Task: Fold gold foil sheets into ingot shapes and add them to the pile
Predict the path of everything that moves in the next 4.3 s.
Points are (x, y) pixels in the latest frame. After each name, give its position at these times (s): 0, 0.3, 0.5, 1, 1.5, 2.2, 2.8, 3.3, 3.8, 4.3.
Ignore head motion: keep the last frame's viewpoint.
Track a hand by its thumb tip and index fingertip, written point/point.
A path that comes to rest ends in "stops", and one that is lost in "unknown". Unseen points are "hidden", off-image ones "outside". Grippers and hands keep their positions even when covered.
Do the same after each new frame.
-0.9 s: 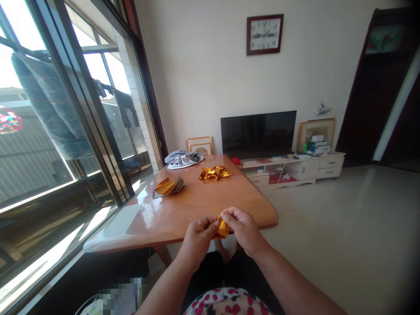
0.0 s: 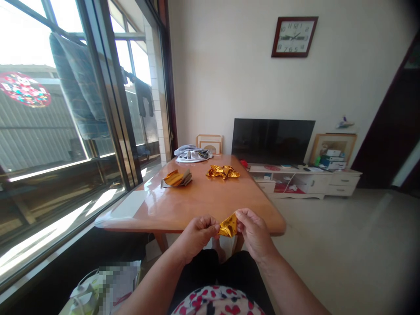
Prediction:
gold foil ingot: (228, 227) (226, 225) (224, 225) (222, 220) (224, 222) (222, 221) (219, 217) stops
left hand: (222, 226)/(220, 233) (220, 225)/(218, 228) (218, 225)/(217, 227) (213, 223)/(217, 223) (215, 226)/(221, 225) (216, 223)/(221, 222) (216, 219)/(214, 214) (215, 220)/(212, 214) stops
right hand: (238, 212)/(237, 218) (238, 213)/(236, 218) (238, 213)/(233, 216) (234, 214)/(234, 215) (233, 220)/(235, 217) (232, 224)/(230, 221) (229, 220)/(228, 216) stops

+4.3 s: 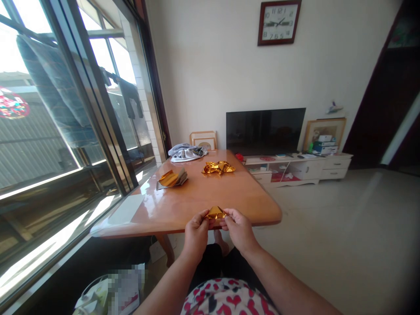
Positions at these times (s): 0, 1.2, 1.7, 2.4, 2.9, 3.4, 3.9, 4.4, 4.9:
left hand: (210, 218)/(210, 210) (209, 220)/(212, 213) (209, 219)/(213, 215) (209, 220)/(212, 216) (211, 220)/(208, 218) (210, 220)/(208, 218) (208, 221)/(208, 218) (210, 218)/(212, 217) (211, 218)/(214, 218)
right hand: (225, 216)/(222, 212) (222, 218)/(219, 215) (222, 219)/(219, 214) (223, 219)/(221, 219) (224, 218)/(222, 218) (224, 218)/(223, 219) (224, 218)/(224, 220) (227, 217)/(224, 220) (227, 216)/(226, 222)

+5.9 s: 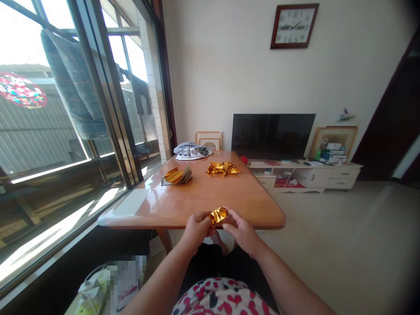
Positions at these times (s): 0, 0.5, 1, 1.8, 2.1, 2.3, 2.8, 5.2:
gold foil ingot: (219, 215) (221, 214) (222, 215) (223, 219) (222, 220) (222, 218) (217, 200) hidden
left hand: (213, 221)/(217, 216) (210, 213)/(216, 210) (213, 214)/(218, 213) (216, 217)/(220, 218) (218, 217)/(222, 219) (217, 215)/(222, 215) (210, 197)/(214, 205) (179, 166)/(180, 170)
right hand: (225, 224)/(223, 208) (229, 216)/(222, 212) (228, 216)/(220, 214) (232, 212)/(225, 216) (229, 215)/(225, 217) (231, 212)/(224, 215) (225, 204)/(220, 202) unknown

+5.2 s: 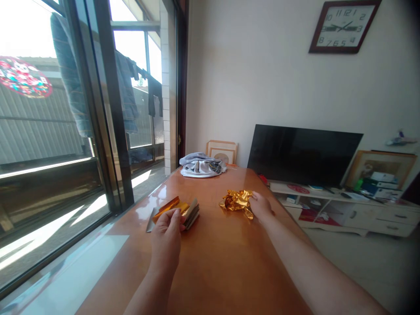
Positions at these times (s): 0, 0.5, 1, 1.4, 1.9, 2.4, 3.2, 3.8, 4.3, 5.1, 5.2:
gold foil sheet with white back: hidden hidden hidden (177, 212) (178, 214) (186, 207) (246, 254) (240, 244) (239, 246) (202, 213) (194, 206)
left hand: (181, 210)/(182, 214) (169, 212)/(170, 211) (179, 229)/(178, 224) (177, 225)/(178, 227) (171, 223)/(170, 223) (179, 218)/(175, 218) (235, 261)/(230, 270) (228, 257)/(237, 247) (204, 236)/(207, 236) (143, 220)/(142, 217) (146, 220)/(144, 218)

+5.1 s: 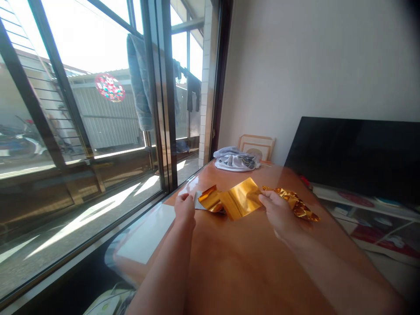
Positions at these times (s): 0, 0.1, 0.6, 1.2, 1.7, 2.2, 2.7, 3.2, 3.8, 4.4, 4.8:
gold foil sheet with white back: (241, 199) (234, 192) (220, 186) (250, 188) (269, 245) (280, 241) (280, 246) stops
left hand: (191, 196)/(190, 195) (193, 197)/(191, 196) (194, 205)/(193, 205) (196, 194)/(195, 191) (242, 233)/(250, 229) (270, 263)/(274, 259) (267, 262)/(270, 263) (273, 261)/(269, 265) (269, 256)/(263, 259) stops
right hand: (259, 195)/(256, 196) (249, 188)/(246, 189) (232, 183)/(230, 182) (268, 189)/(265, 187) (288, 265)/(274, 259) (302, 266)/(289, 259) (301, 278)/(298, 275) (301, 271)/(300, 278) (298, 269)/(305, 278) stops

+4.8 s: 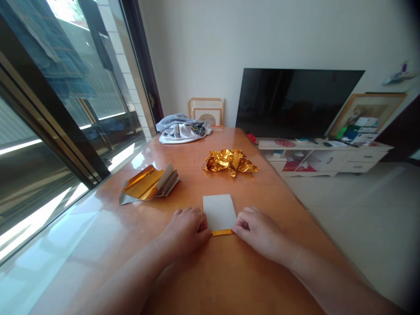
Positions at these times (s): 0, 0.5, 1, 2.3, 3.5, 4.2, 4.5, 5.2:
gold foil sheet with white back: (220, 214) (219, 215) (219, 215) (219, 217) (223, 202) (223, 197) (213, 208) (217, 214)
left hand: (207, 231)/(202, 233) (207, 233)/(221, 236) (214, 237)/(222, 243) (204, 238)/(214, 247) (203, 221)/(205, 219) (205, 212)/(207, 213) (218, 224)/(217, 226) (205, 234)/(208, 237)
right hand: (236, 228)/(241, 232) (237, 229)/(239, 231) (236, 238)/(230, 242) (240, 246)/(236, 249) (234, 221)/(235, 226) (235, 217)/(234, 220) (232, 227)/(230, 218) (232, 230)/(230, 236)

